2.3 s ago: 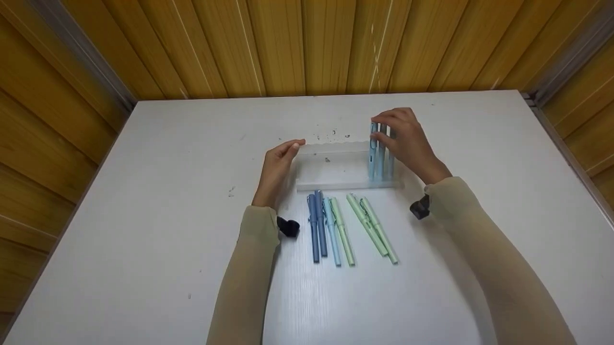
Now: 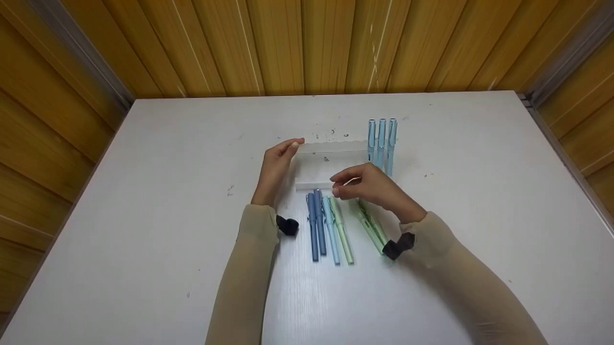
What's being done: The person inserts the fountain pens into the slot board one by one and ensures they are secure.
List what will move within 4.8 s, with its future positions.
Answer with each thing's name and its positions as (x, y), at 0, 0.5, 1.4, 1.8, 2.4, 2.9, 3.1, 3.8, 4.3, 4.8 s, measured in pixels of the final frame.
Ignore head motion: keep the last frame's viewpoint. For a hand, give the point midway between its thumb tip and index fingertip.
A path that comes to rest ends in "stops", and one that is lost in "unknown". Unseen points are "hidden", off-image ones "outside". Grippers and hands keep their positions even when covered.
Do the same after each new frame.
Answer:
light blue fountain pen: (332, 231) (332, 231) (331, 230) (334, 231) (339, 229) (340, 228) (342, 226) (343, 217) (344, 204) (348, 185)
right hand: (337, 190) (327, 203) (325, 208) (325, 213) (328, 211) (327, 208) (328, 205) (336, 194) (341, 180) (349, 160)

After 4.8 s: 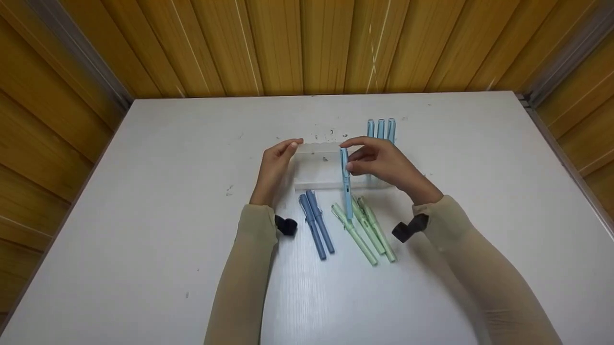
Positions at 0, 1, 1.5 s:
light blue fountain pen: (346, 185) (358, 154) hidden
right hand: (348, 160) (367, 134) unknown

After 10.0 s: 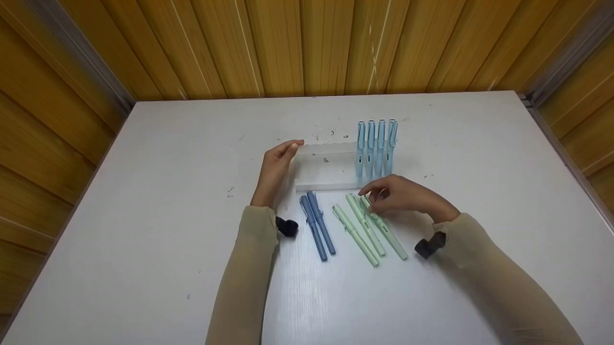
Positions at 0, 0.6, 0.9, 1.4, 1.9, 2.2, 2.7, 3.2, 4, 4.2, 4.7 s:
light green fountain pen: (384, 227) (381, 221) (375, 212) (367, 190) (358, 169) (357, 158) (355, 150) (353, 154) stops
right hand: (370, 207) (369, 198) (367, 187) (363, 166) (362, 145) (365, 135) (364, 133) (361, 136) stops

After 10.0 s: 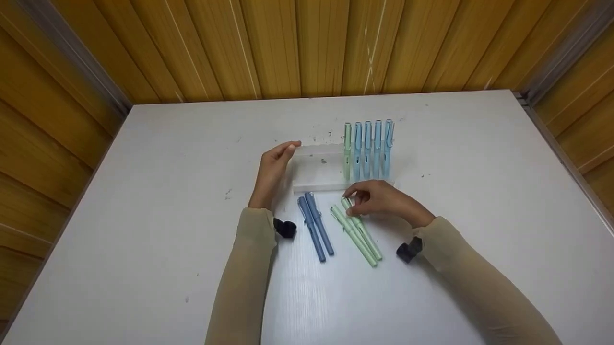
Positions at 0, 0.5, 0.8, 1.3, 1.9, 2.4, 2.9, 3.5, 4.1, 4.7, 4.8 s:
light green fountain pen: (362, 228) (369, 225) (369, 225) (370, 224) (369, 217) (364, 209) (358, 196) (351, 174) (347, 162) (345, 154) (344, 152)
right hand: (351, 210) (351, 210) (352, 210) (354, 207) (353, 196) (352, 186) (349, 173) (350, 148) (351, 139) (353, 132) (353, 133)

